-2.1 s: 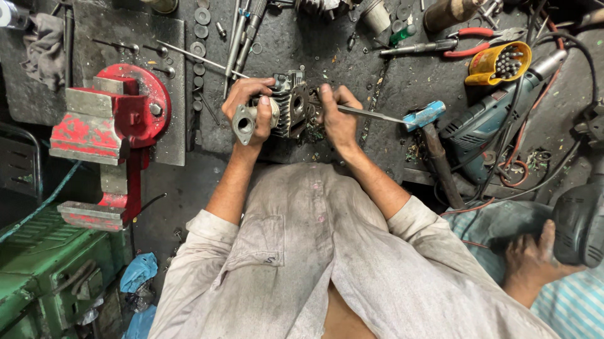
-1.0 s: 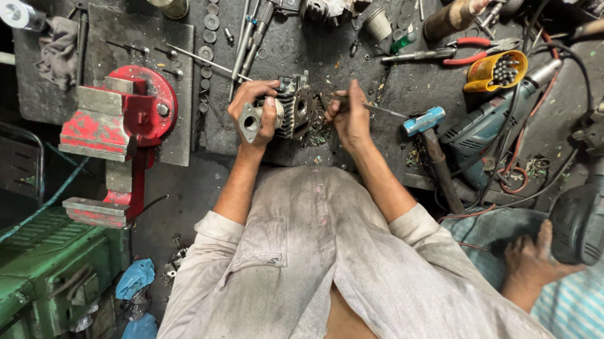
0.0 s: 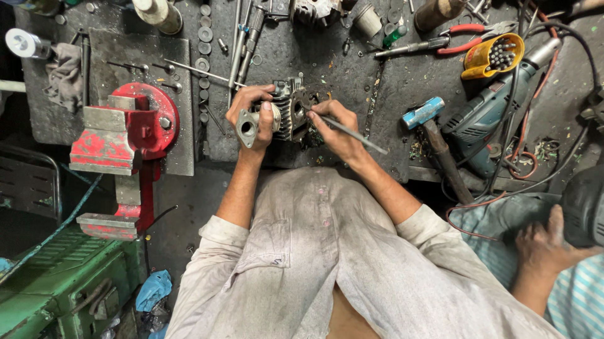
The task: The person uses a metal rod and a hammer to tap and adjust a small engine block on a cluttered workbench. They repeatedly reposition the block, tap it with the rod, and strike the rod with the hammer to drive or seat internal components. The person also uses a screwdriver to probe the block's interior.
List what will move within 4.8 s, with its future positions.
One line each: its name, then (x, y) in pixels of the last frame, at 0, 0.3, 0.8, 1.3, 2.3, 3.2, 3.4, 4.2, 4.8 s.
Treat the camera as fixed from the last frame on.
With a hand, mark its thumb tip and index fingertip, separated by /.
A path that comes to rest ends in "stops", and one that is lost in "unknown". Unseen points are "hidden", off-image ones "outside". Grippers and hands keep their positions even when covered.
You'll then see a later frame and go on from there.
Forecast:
small finned engine block with intake pipe: (287, 110) (286, 109) (287, 109) (292, 118) (278, 133) (277, 133) (274, 133) (287, 138) (282, 138)
flat steel scraper blade: (347, 131) (350, 119) (353, 118) (391, 119) (313, 129) (310, 132) (303, 133) (356, 119) (373, 113)
left hand: (268, 102)/(267, 96) (268, 102)/(267, 95) (268, 103)/(267, 96) (256, 111)/(262, 101) (210, 127)/(220, 125) (211, 111)/(221, 111) (211, 110)/(223, 110) (249, 160)/(251, 150) (275, 171)/(248, 128)
right hand: (312, 113)/(316, 112) (308, 110)/(308, 108) (305, 121)/(309, 118) (353, 108)/(348, 104) (278, 133)/(286, 131) (281, 165)/(278, 162) (277, 154)/(278, 149) (325, 119)/(328, 100) (364, 170)/(381, 91)

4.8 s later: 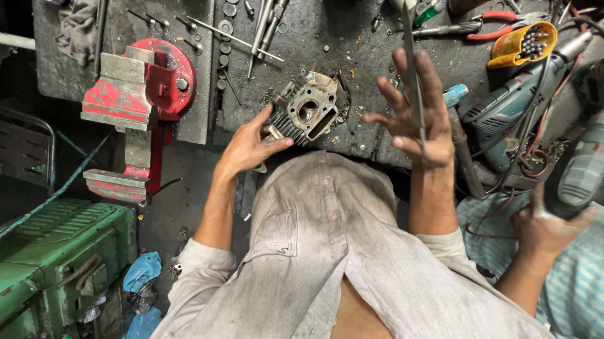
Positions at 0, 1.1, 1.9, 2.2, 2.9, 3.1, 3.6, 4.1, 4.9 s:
small finned engine block with intake pipe: (306, 109) (289, 91) (290, 88) (290, 88) (288, 93) (284, 85) (303, 86) (336, 102) (315, 105)
flat steel scraper blade: (413, 80) (319, 115) (384, 105) hidden hidden hidden hidden hidden hidden
green-handled screwdriver: (428, 13) (428, 13) (428, 13) (428, 13) (477, 3) outside outside (460, 66) (370, 107)
left hand: (295, 143)/(272, 95) (296, 132)/(271, 83) (296, 129)/(272, 79) (295, 128)/(272, 78) (297, 121)/(272, 73) (292, 115)/(269, 68) (420, 68)/(400, 5) (455, 83)/(435, 29) (296, 125)/(278, 101)
right hand: (395, 142)/(425, 56) (325, 123)/(321, 114) (330, 112)/(321, 104) (330, 113)/(321, 108) outside (417, 4)/outside outside (493, 46)/(460, 61) (348, 110)/(353, 121)

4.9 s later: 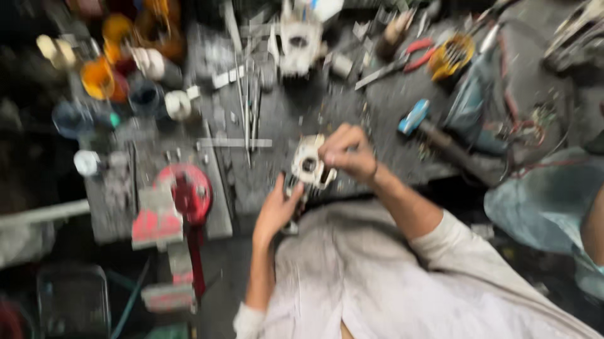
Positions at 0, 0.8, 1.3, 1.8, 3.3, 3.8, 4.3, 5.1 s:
small finned engine block with intake pipe: (311, 165) (309, 167) (316, 168) (324, 146) (320, 155) (316, 161) (320, 158) (324, 158)
green-handled screwdriver: (349, 149) (328, 162) (374, 114) (326, 164) (369, 110) (391, 134) (370, 160) (322, 113)
left hand: (301, 187)/(280, 174) (301, 184)/(282, 173) (302, 187)/(284, 178) (321, 184)/(301, 163) (315, 173)/(285, 152) (311, 177)/(284, 159) (317, 171)/(288, 149) (317, 168)/(290, 143)
right hand: (330, 159)/(341, 165) (323, 174)/(344, 162) (356, 128)/(356, 146) (312, 163)/(310, 172) (359, 86)/(364, 116) (394, 117)/(390, 142) (376, 147)/(378, 166) (303, 112)/(323, 127)

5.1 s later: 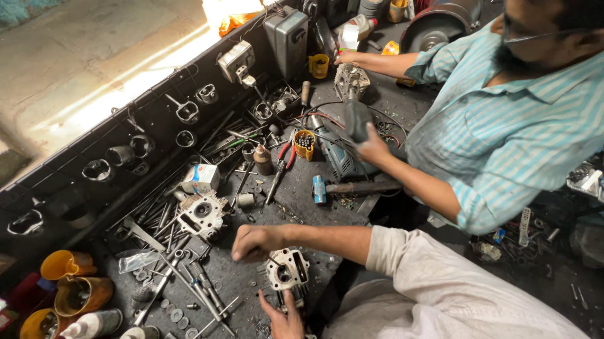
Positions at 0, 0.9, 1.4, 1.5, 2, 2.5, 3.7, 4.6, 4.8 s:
small finned engine block with intake pipe: (286, 271) (279, 266) (286, 270) (286, 265) (288, 269) (288, 268) (309, 281) stops
green-handled screwdriver: (253, 245) (300, 272) (284, 227) (285, 210) (312, 228) (290, 219) (297, 241) (321, 216) (322, 214)
left hand: (287, 284)/(252, 284) (285, 290)/(250, 290) (286, 286)/(256, 294) (287, 284)/(257, 292) (290, 289)/(258, 301) (291, 287)/(259, 300) (317, 298)/(280, 308) (315, 299)/(281, 310) (320, 301)/(283, 313)
right hand: (240, 255)/(262, 253) (297, 288)/(291, 291) (274, 227)/(289, 227) (274, 205)/(289, 209) (311, 228)/(323, 230) (278, 202)/(296, 213) (302, 245)/(313, 241) (327, 206)/(336, 216) (325, 202)/(336, 212)

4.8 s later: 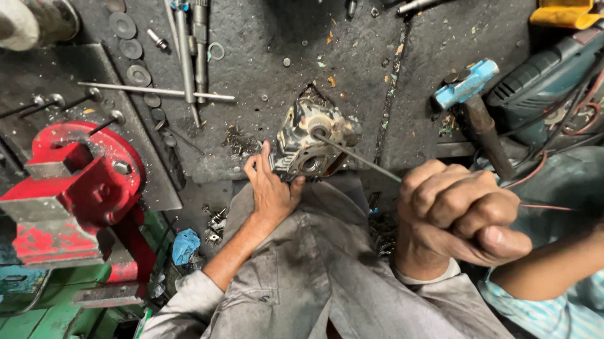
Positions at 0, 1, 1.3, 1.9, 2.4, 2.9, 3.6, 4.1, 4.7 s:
small finned engine block with intake pipe: (314, 141) (294, 121) (289, 146) (293, 151) stops
green-handled screwdriver: (453, 207) (381, 230) (368, 259) (247, 184) (211, 254) (238, 158) (239, 113) (302, 97) (361, 100)
thick metal rod: (421, 4) (421, 4) (421, 4) (421, 4) (421, 4) (445, 40) (464, 62) (468, 32) outside
left hand: (307, 177)/(265, 146) (279, 149)/(250, 115) (268, 158)/(247, 117) (237, 212)/(266, 158) (206, 290)/(243, 222) (240, 187)/(260, 139) (239, 137)/(260, 101) (320, 118)/(319, 98) (366, 126)/(367, 80)
right hand: (496, 235)/(469, 231) (371, 245)/(365, 234) (346, 272)/(348, 262) (417, 108)/(414, 91) (466, 12)/outside (460, 45)/(456, 38) (460, 58)/(462, 53) (455, 47)/(460, 37) (578, 119)/(598, 116)

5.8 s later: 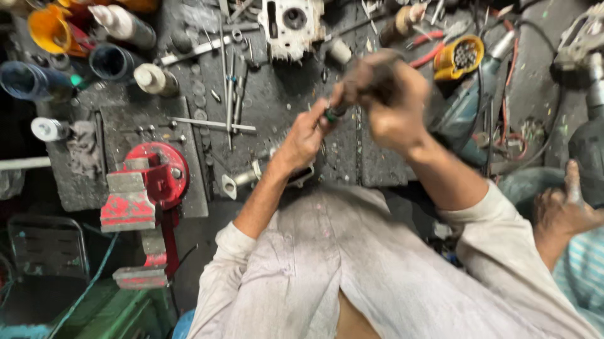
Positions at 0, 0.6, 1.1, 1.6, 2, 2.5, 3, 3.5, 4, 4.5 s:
small finned engine block with intake pipe: (293, 171) (293, 171) (293, 171) (293, 171) (293, 171) (284, 153) (354, 162) (404, 151) (385, 154) (395, 143)
green-handled screwdriver: (331, 114) (337, 122) (287, 159) (267, 176) (348, 173) (469, 170) (541, 174) (525, 163) (556, 167) (559, 183)
thick metal rod: (376, 80) (395, 81) (403, 81) (385, 52) stops
left hand: (330, 117)/(337, 110) (334, 127)/(342, 121) (315, 157)/(298, 160) (296, 169)/(279, 172) (287, 209)/(278, 185) (331, 169)/(320, 140) (348, 199)/(347, 159) (357, 181)/(362, 137) (345, 163)/(369, 123) (412, 186)/(432, 134)
right hand: (362, 86)/(357, 69) (540, 100)/(549, 72) (405, 90)/(403, 75) unknown

